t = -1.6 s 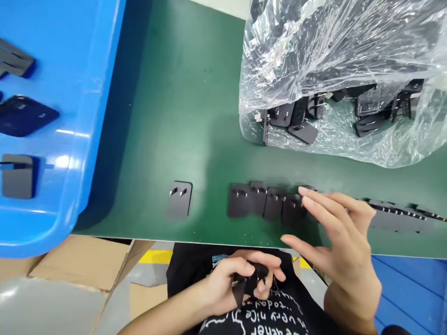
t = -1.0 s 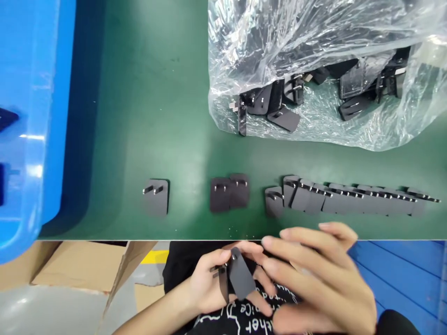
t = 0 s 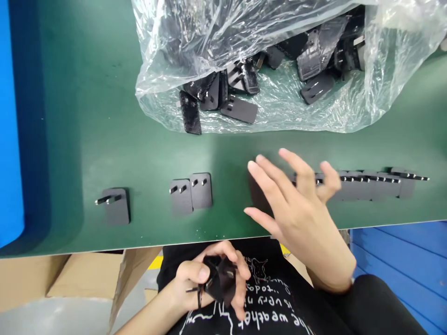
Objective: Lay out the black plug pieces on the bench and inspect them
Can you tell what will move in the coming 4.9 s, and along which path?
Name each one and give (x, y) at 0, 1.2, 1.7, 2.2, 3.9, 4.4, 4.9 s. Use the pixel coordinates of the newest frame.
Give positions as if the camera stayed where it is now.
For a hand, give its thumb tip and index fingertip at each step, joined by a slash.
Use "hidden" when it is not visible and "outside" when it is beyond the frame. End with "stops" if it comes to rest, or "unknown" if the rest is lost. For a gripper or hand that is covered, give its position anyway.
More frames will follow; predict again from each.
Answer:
bunch of black plug pieces: (219, 281) (235, 297) (247, 287) (259, 278) hidden (276, 261) (271, 271)
black plug piece: (260, 189) (241, 298) hidden hidden hidden hidden hidden
black plug piece: (269, 191) (269, 191) (240, 262) hidden hidden hidden hidden
left hand: (208, 276)/(233, 259) (224, 275)/(244, 263) unknown
right hand: (248, 207)/(248, 171) (255, 283)/(254, 233) (272, 332)/(246, 270) (308, 212)/(330, 167) (327, 262)/(327, 213) (330, 290)/(309, 262) (305, 318)/(286, 286)

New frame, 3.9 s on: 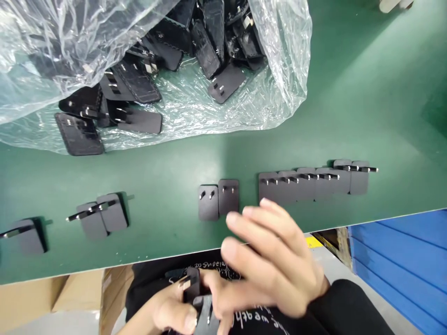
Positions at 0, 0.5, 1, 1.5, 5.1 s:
bunch of black plug pieces: hidden (196, 290) (191, 301) outside hidden
right hand: (214, 302)/(213, 243) (219, 334)/(210, 297) outside/(195, 323) (284, 245)/(272, 242) (244, 282)/(221, 287)

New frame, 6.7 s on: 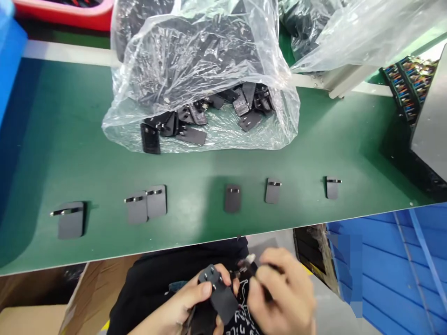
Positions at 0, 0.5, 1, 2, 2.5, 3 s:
bunch of black plug pieces: (215, 298) (167, 328) outside outside outside outside
black plug piece: (253, 268) (185, 306) hidden hidden hidden hidden
left hand: (207, 287)/(224, 287) (174, 311)/(191, 299) (137, 311)/(165, 295) outside/(169, 319) outside/(166, 330) outside
right hand: (264, 268)/(262, 273) (170, 334)/(177, 314) outside/(111, 308) (165, 254)/(173, 238) (165, 248)/(171, 244) unknown

